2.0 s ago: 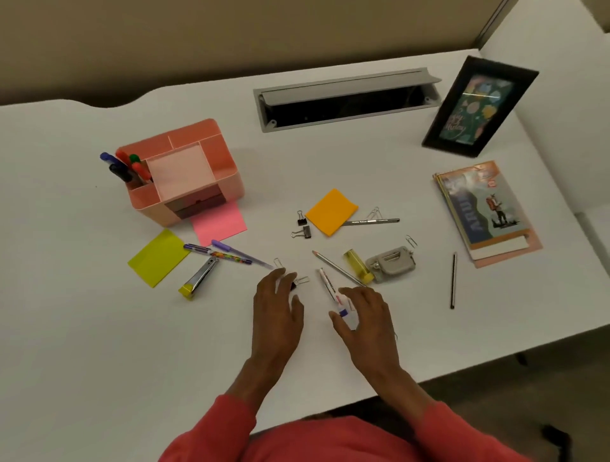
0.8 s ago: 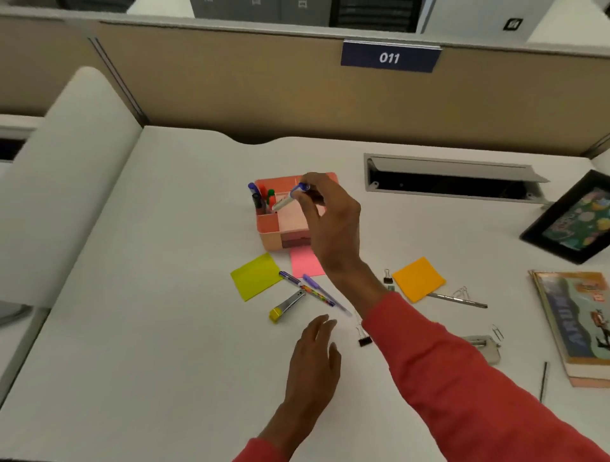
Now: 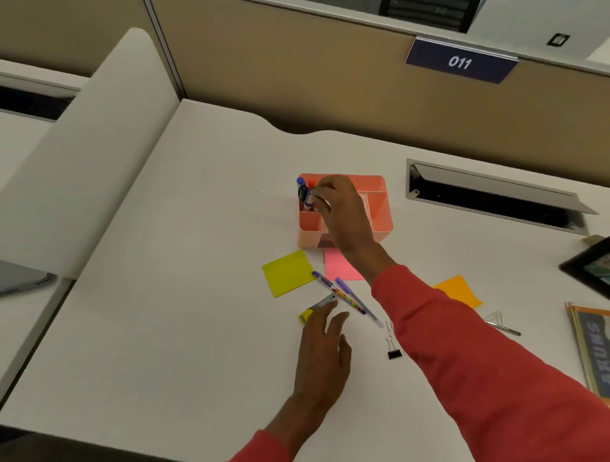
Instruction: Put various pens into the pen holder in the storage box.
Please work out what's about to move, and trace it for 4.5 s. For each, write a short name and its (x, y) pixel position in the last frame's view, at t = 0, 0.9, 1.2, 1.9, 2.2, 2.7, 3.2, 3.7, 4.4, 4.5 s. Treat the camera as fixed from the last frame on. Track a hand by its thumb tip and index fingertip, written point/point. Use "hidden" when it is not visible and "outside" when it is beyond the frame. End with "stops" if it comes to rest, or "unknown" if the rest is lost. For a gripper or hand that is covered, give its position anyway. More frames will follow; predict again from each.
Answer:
purple pen: (358, 302) (345, 284) (359, 254) (311, 210) (304, 214) stops
multicolored pen with dark blue cap: (339, 293) (339, 293) (339, 293) (339, 293) (339, 293) (339, 293) (333, 271) (325, 204) (307, 211) (301, 216)
left hand: (340, 338)/(347, 314) (327, 322)/(327, 294) (323, 317)/(322, 291) (308, 312)/(307, 289) (308, 313)/(307, 291) (312, 317)/(312, 296) (308, 322)/(307, 299) (309, 313)/(310, 292) stops
right hand: (317, 199)/(316, 199) (353, 286)/(350, 279) (358, 259)/(360, 250) (309, 214)/(313, 204) (303, 219)/(307, 205) (325, 280)/(329, 270) (333, 274)/(330, 263) (335, 199)/(340, 184) (303, 215)/(309, 205) (308, 216)/(312, 205)

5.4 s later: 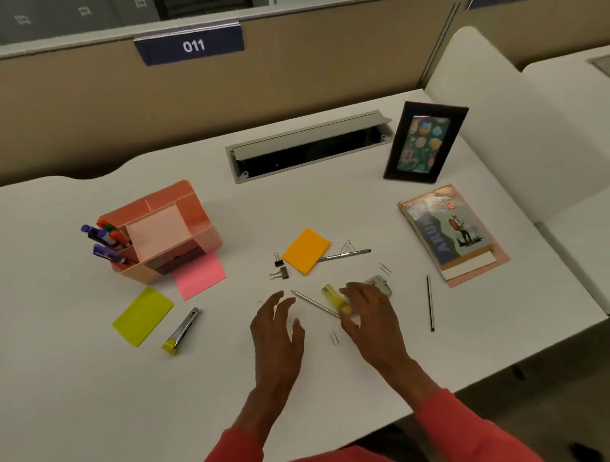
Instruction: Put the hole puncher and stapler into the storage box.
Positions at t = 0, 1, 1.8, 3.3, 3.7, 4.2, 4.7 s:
gray hole puncher: (378, 288) (353, 278) (227, 256) (175, 189) stops
left hand: (295, 323)/(293, 300) (345, 280)/(340, 268) (196, 252)/(210, 250) (211, 305)/(206, 282) (205, 308)/(201, 287) (220, 307)/(219, 286) (262, 312)/(264, 296)
right hand: (342, 311)/(343, 290) (365, 273)/(355, 266) (232, 274)/(216, 241) (181, 191)/(165, 180) (185, 193)/(174, 183) (225, 203)/(219, 193) (319, 292)/(324, 282)

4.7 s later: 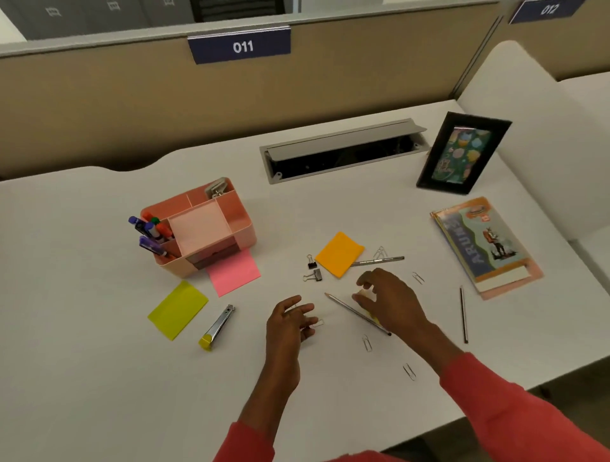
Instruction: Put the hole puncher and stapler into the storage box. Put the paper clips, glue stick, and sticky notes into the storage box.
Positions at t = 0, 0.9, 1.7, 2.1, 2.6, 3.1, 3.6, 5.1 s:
yellow and silver stapler: (217, 327) (216, 329) (213, 296) (185, 218) (193, 189) (196, 200) stops
silver-gray pencil: (378, 260) (378, 260) (378, 260) (378, 260) (378, 260) (378, 260) (378, 260) (247, 194)
left hand: (300, 313)/(302, 298) (225, 353)/(217, 339) (220, 322)/(202, 303) (187, 253)/(158, 232) (208, 277)/(195, 250) (209, 294)/(214, 263) (282, 278)/(279, 256) (286, 295)/(286, 266)
right hand: (355, 297)/(360, 287) (245, 328)/(227, 308) (204, 305)/(199, 275) (190, 224)/(183, 201) (192, 201)/(187, 181) (194, 209)/(191, 187) (284, 253)/(284, 231) (252, 194)/(249, 188)

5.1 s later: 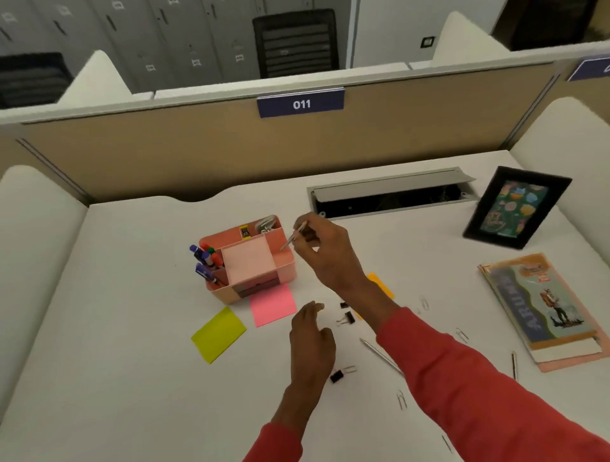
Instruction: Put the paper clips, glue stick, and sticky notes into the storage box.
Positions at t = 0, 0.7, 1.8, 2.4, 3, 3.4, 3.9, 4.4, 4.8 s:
silver-gray pencil: (294, 236) (282, 255) hidden hidden hidden hidden (281, 255) stops
dark striped pencil: (515, 366) (515, 366) (506, 360) (357, 283) (280, 253) (278, 251) (285, 254) stops
silver pencil with black end: (380, 356) (380, 356) (380, 356) (380, 356) (380, 356) (380, 356) (380, 356) (368, 339) (357, 325)
left hand: (319, 336)/(322, 306) (295, 341)/(297, 313) (478, 378)/(479, 355) (339, 311)/(323, 292) (264, 327)/(248, 304) (267, 323)/(262, 303) (333, 344)/(334, 328) (357, 362)/(362, 347) (332, 354)/(338, 335)
right hand: (298, 236)/(296, 231) (294, 273)/(282, 255) (508, 368)/(512, 361) (379, 272)/(377, 270) (285, 267)/(283, 265) (289, 266)/(284, 258) (397, 333)/(382, 326) (359, 359)/(365, 349) (360, 333)/(358, 324)

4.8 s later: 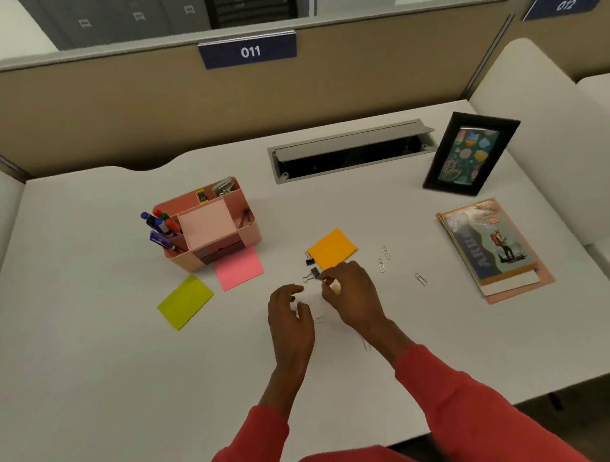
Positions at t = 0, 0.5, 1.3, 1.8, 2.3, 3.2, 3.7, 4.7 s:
silver pencil with black end: (322, 278) (243, 192) (233, 215) (241, 220) (241, 220) hidden hidden hidden
yellow glue stick: (335, 287) (335, 287) (335, 287) (335, 287) (319, 259) (236, 210) (237, 216) (237, 216)
left hand: (298, 307)/(302, 288) (255, 296)/(254, 277) (238, 293)/(234, 277) (282, 292)/(283, 272) (292, 295)/(294, 275) (231, 286)/(227, 269) (222, 296)/(217, 280) (177, 305)/(174, 302)
right hand: (325, 285)/(322, 277) (255, 193)/(253, 182) (241, 236)/(237, 224) (332, 278)/(336, 257) (321, 267)/(319, 258) (232, 204)/(228, 199) (252, 191)/(250, 191) (202, 294)/(198, 278)

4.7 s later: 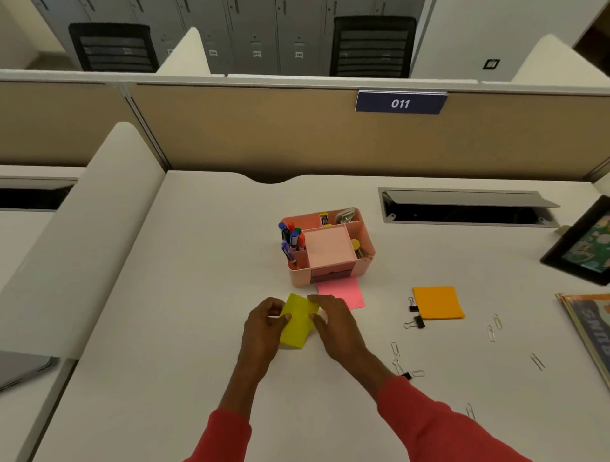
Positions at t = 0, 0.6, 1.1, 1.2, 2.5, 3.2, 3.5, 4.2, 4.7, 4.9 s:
yellow-green sticky note pad: (298, 320) (301, 188) (298, 224) (298, 223) (305, 222) (305, 222) (305, 222) hidden hidden hidden
orange sticky note pad: (437, 302) hidden hidden hidden (442, 303) (402, 233) (321, 196) (297, 221) stops
left hand: (288, 316)/(288, 313) (287, 176)/(287, 173) (266, 205)/(269, 195) (262, 211)/(264, 196) (434, 340)/(439, 327) (387, 227)/(388, 218) (304, 188)/(305, 184) (265, 209)/(265, 199) (310, 271)/(309, 253) (338, 313)/(340, 291)
right hand: (312, 313)/(310, 296) (317, 173)/(311, 171) (309, 216)/(305, 216) (309, 215)/(305, 218) (453, 308)/(454, 287) (412, 224)/(406, 219) (339, 185)/(330, 181) (312, 212)/(309, 211) (359, 241)/(357, 236) (362, 303)/(358, 291)

